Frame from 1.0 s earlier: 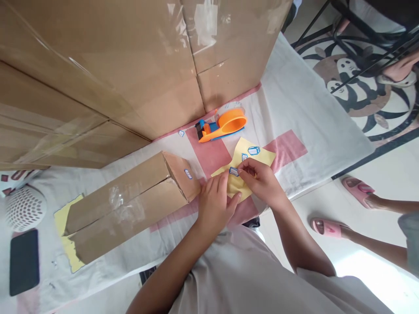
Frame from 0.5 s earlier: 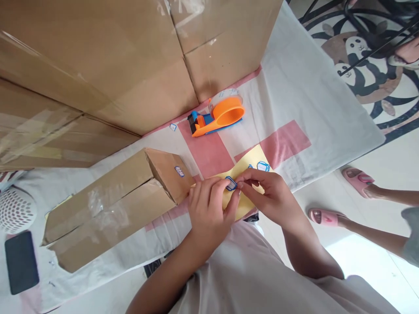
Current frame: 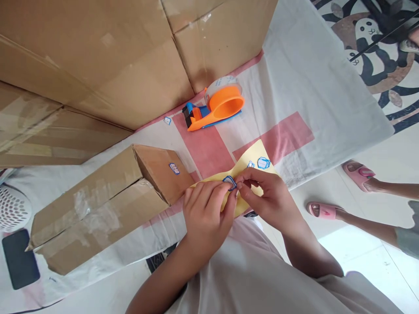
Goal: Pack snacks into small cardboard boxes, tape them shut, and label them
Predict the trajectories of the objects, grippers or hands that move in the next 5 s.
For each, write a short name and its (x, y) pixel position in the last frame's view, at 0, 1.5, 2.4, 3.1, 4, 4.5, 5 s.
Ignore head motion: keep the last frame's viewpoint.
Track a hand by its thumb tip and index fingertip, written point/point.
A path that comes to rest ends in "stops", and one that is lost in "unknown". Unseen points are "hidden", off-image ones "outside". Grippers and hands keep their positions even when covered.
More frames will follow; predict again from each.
long taped cardboard box: (110, 208) (110, 208) (110, 208) (110, 208) (110, 208) (119, 201) (120, 202)
blue-bordered white label: (229, 182) (230, 188) (219, 189) (214, 211) (190, 176) (177, 167) (175, 167)
left hand: (233, 190)/(233, 189) (219, 194)/(223, 200) (211, 196)/(213, 204) (209, 217)/(214, 221) (183, 228)/(187, 233) (139, 213)/(127, 202) (142, 207)/(129, 198)
right hand: (240, 186)/(237, 189) (241, 185)/(240, 187) (243, 175)/(246, 180) (221, 203)/(227, 214) (198, 169)/(194, 178) (184, 158)/(174, 163) (179, 164)/(174, 165)

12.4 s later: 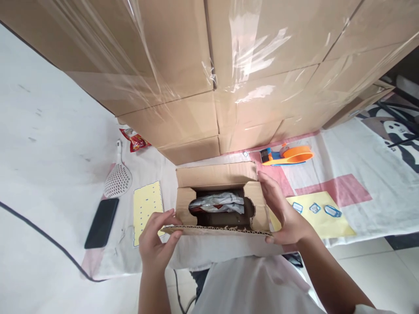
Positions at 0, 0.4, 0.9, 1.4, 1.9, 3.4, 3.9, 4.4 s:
small cardboard box with tape marks: (219, 205) (221, 206) (225, 212) (219, 210) (219, 207) (212, 217) stops
orange and blue tape dispenser: (287, 155) (287, 155) (287, 155) (287, 155) (292, 161) (314, 227) (296, 193) (284, 170)
strip of clear tape: hidden hidden hidden hidden hidden hidden (305, 281) (289, 281)
left hand: (180, 226)/(173, 211) (179, 223)/(174, 212) (202, 217)/(206, 199) (217, 228)/(211, 199) (222, 229)/(216, 208) (309, 270)/(302, 260) (308, 284)/(306, 289) (289, 273)/(280, 250)
right hand: (268, 241)/(259, 176) (256, 207)/(259, 169) (261, 203)/(254, 206) (297, 169)/(294, 165) (299, 161)/(291, 167) (344, 219)/(326, 226) unknown

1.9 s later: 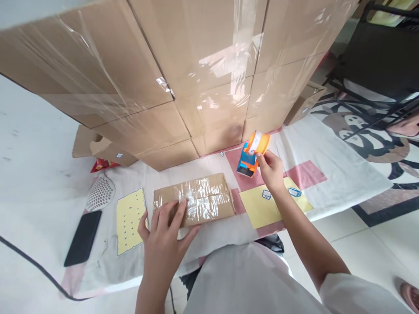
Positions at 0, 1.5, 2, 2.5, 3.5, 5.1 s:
small cardboard box with tape marks: (194, 201) (187, 210) (187, 210) (187, 210) (189, 212) (187, 205)
orange and blue tape dispenser: (253, 153) (269, 204) (258, 179) (249, 161) (254, 159) (254, 159)
blue-bordered white label: (295, 192) (295, 192) (295, 192) (295, 192) (295, 192) (283, 190)
strip of clear tape: hidden hidden (267, 252) (254, 254) (198, 202) hidden
left hand: (196, 220)/(187, 200) (268, 240)/(266, 236) (269, 253)/(269, 259) (251, 245)/(247, 230) (210, 228)/(189, 210) (281, 229)/(277, 206)
right hand: (257, 152)/(255, 158) (283, 190)/(278, 201) unknown

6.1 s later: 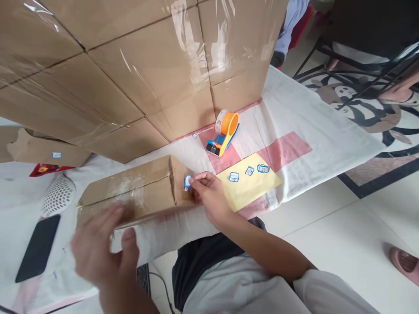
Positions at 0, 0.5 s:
small cardboard box with tape marks: (136, 192) (129, 197)
left hand: (132, 230)/(123, 213) (148, 216)/(139, 205)

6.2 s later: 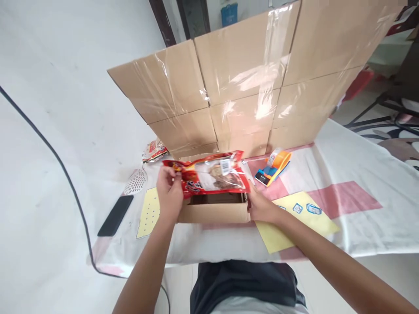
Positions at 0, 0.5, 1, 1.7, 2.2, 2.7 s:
red snack bag: (208, 174) (214, 189) (215, 187) (209, 189) stops
left hand: (179, 172)/(175, 178) (183, 198)/(188, 206) (201, 199)/(202, 189) (194, 199)/(198, 194) (174, 195)/(189, 188) (163, 193)/(185, 187)

